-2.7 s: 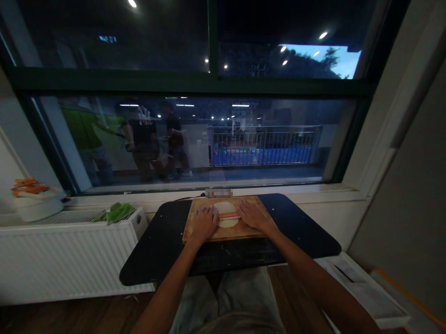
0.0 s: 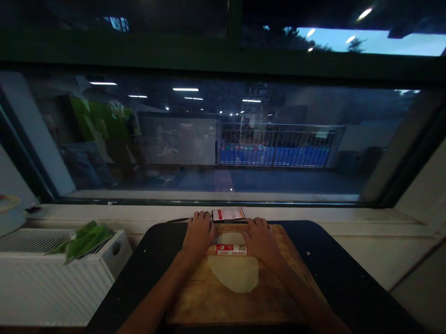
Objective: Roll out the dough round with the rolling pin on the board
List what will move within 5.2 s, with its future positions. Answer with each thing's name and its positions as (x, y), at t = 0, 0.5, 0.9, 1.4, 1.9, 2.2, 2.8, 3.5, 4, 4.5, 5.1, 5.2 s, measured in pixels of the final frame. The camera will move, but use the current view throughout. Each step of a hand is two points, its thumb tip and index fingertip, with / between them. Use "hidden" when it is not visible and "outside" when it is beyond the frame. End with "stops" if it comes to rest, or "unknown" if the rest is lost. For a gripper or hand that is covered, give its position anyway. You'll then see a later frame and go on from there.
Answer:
rolling pin with red and white label: (231, 250) (229, 257) (230, 260) (230, 242) (228, 250) (230, 245) (230, 243) (230, 238) (230, 240) (229, 244) (229, 238) (229, 239)
left hand: (210, 221)/(211, 219) (212, 234)/(209, 224) (212, 239)/(211, 231) (215, 222)/(214, 227) (217, 230)/(213, 237) (215, 223)/(212, 230) (215, 223)/(210, 230) (215, 218)/(210, 224) (215, 223)/(209, 228) (214, 225)/(210, 230) (214, 217)/(210, 223) (214, 218)/(209, 223)
right hand: (245, 229)/(246, 222) (245, 240)/(246, 228) (245, 243)/(245, 233) (243, 222)/(242, 221) (241, 232)/(243, 229) (242, 225)/(244, 223) (240, 226)/(243, 232) (241, 220)/(243, 226) (241, 223)/(243, 228) (240, 228)/(243, 232) (240, 221)/(243, 225) (241, 223)/(244, 226)

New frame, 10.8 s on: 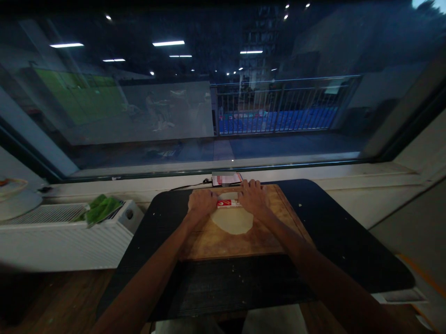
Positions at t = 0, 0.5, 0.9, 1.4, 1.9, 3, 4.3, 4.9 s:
left hand: (212, 193)/(208, 198) (212, 184)/(208, 187) (212, 187)/(207, 191) (214, 190)/(210, 195) (214, 193)/(211, 196) (216, 193)/(214, 196) (216, 188)/(213, 186) (218, 190)/(214, 187)
right hand: (240, 191)/(243, 183) (239, 180)/(242, 177) (236, 177)/(239, 177) (235, 183)/(239, 176) (239, 190)/(242, 182) stops

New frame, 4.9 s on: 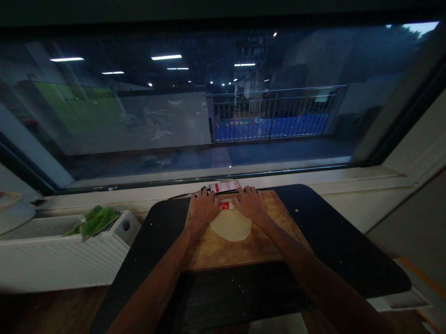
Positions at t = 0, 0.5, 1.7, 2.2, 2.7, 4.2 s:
rolling pin with red and white label: (226, 206) (227, 202) (223, 198) (223, 199) (222, 202) (224, 220)
left hand: (216, 197)/(212, 195) (215, 195)/(213, 193) (212, 193)/(209, 191) (209, 192)/(208, 191) (208, 195)/(208, 193) (203, 213)/(210, 212)
right hand: (234, 195)/(239, 190) (233, 193)/(237, 185) (229, 185)/(229, 176) (231, 189)/(234, 182) (233, 194)/(235, 188) (241, 229)/(232, 217)

